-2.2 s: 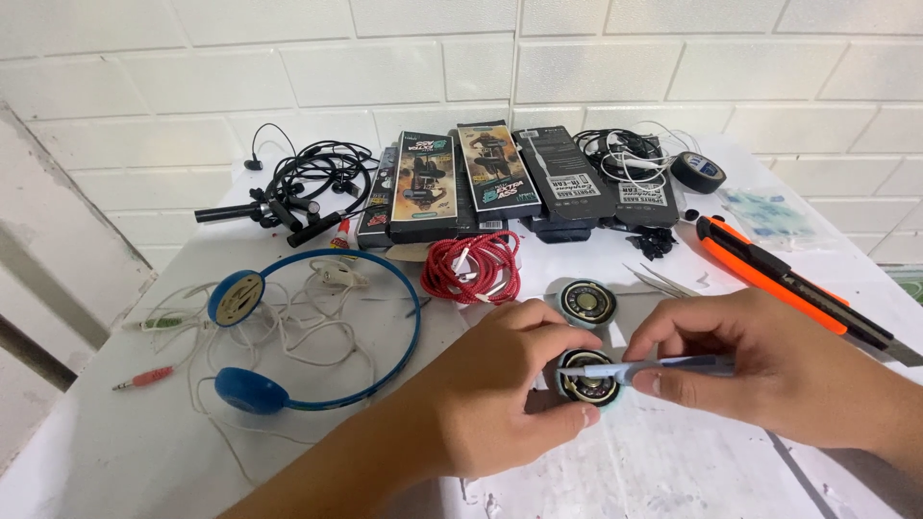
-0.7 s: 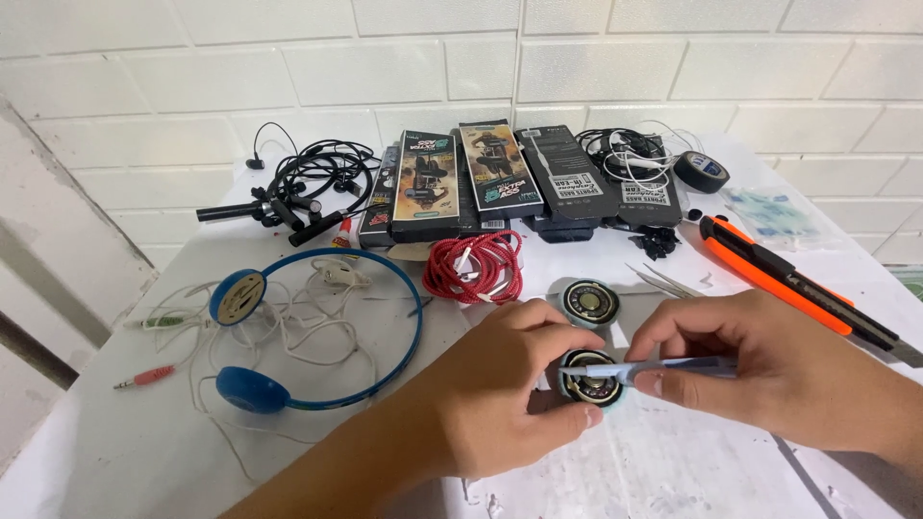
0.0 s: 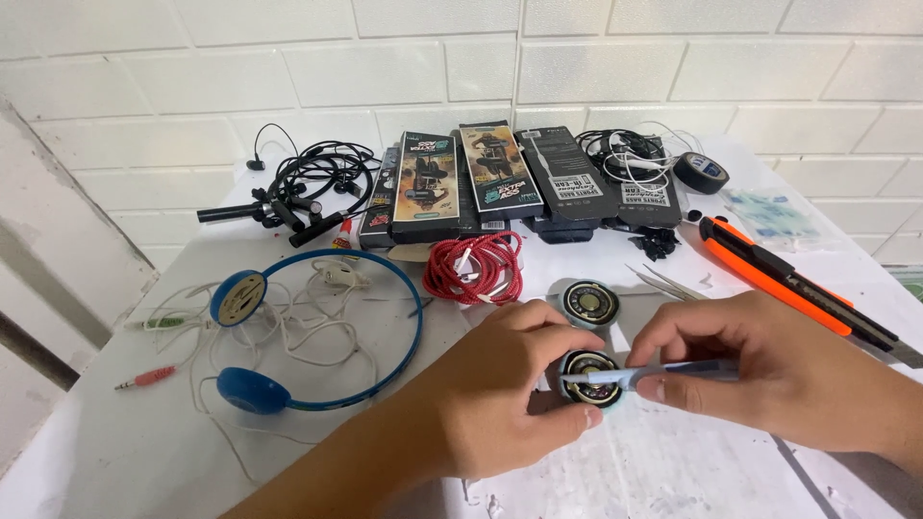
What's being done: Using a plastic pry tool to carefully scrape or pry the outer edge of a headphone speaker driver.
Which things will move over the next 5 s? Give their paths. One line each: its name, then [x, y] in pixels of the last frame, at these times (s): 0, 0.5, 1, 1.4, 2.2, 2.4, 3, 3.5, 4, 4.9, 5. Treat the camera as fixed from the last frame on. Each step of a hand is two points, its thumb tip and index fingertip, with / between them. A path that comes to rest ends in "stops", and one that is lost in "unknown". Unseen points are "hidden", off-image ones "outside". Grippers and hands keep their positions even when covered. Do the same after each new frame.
right hand: [642, 391]/[637, 389] [642, 391]/[637, 390] [643, 391]/[636, 388] [640, 386]/[635, 384] [641, 389]/[631, 388] [639, 386]/[627, 384] [637, 390]/[624, 381] [637, 396]/[617, 380] [636, 393]/[619, 383] stops

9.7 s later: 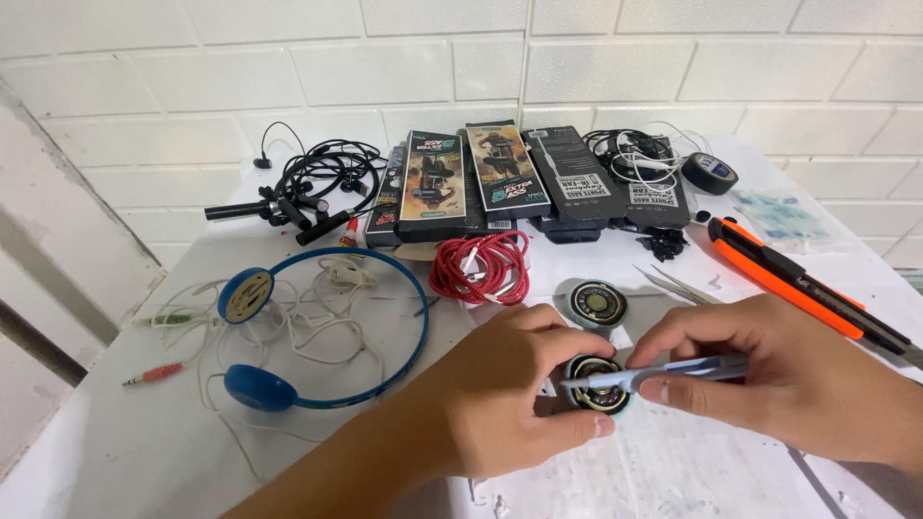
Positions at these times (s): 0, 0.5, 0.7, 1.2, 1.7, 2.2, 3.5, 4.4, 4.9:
round speaker driver with pale teal cover: [597, 383] [597, 384] [597, 384] [596, 384] [596, 385] [591, 361] [588, 387] [578, 370] [582, 363]
light blue pry tool: [656, 373] [656, 374] [656, 373] [654, 372] [654, 372] [672, 352] [656, 370] stops
left hand: [606, 432]/[613, 355] [606, 432]/[613, 350] [606, 432]/[613, 354] [607, 431]/[611, 353] [607, 432]/[611, 354] [586, 392]/[607, 353] [584, 425]/[612, 328] [581, 411]/[613, 324] [565, 409]/[604, 334]
right hand: [646, 393]/[631, 385] [648, 393]/[631, 389] [645, 391]/[632, 388] [646, 392]/[631, 387] [644, 390]/[629, 386] [657, 372]/[644, 367] [646, 390]/[633, 384] [647, 389]/[639, 385] [648, 390]/[619, 369]

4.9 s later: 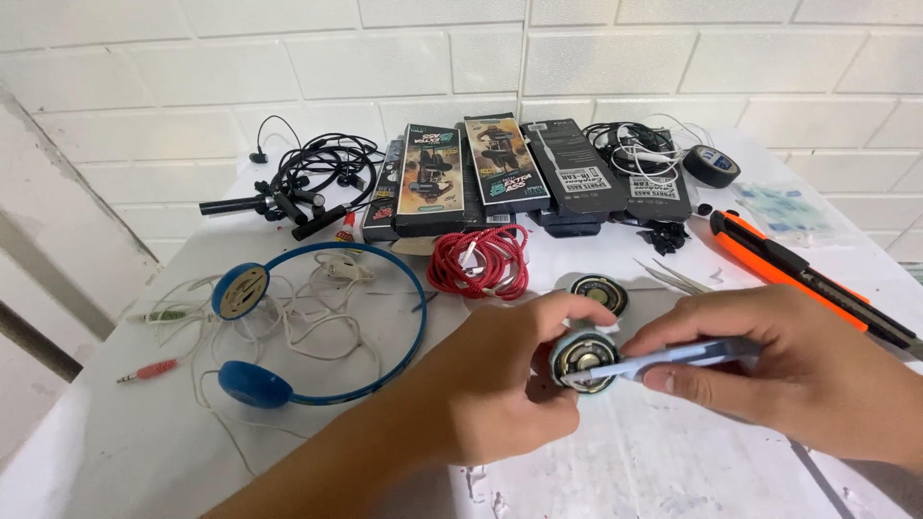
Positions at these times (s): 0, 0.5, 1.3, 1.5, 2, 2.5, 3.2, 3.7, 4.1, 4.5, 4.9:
round speaker driver with pale teal cover: [584, 359] [588, 373] [597, 372] stops
left hand: [566, 405]/[606, 329] [591, 408]/[619, 318] [601, 421]/[609, 334] stops
right hand: [651, 385]/[622, 364] [657, 371]/[630, 368] [650, 371]/[628, 366] [652, 377]/[633, 371] [652, 385]/[632, 380] stops

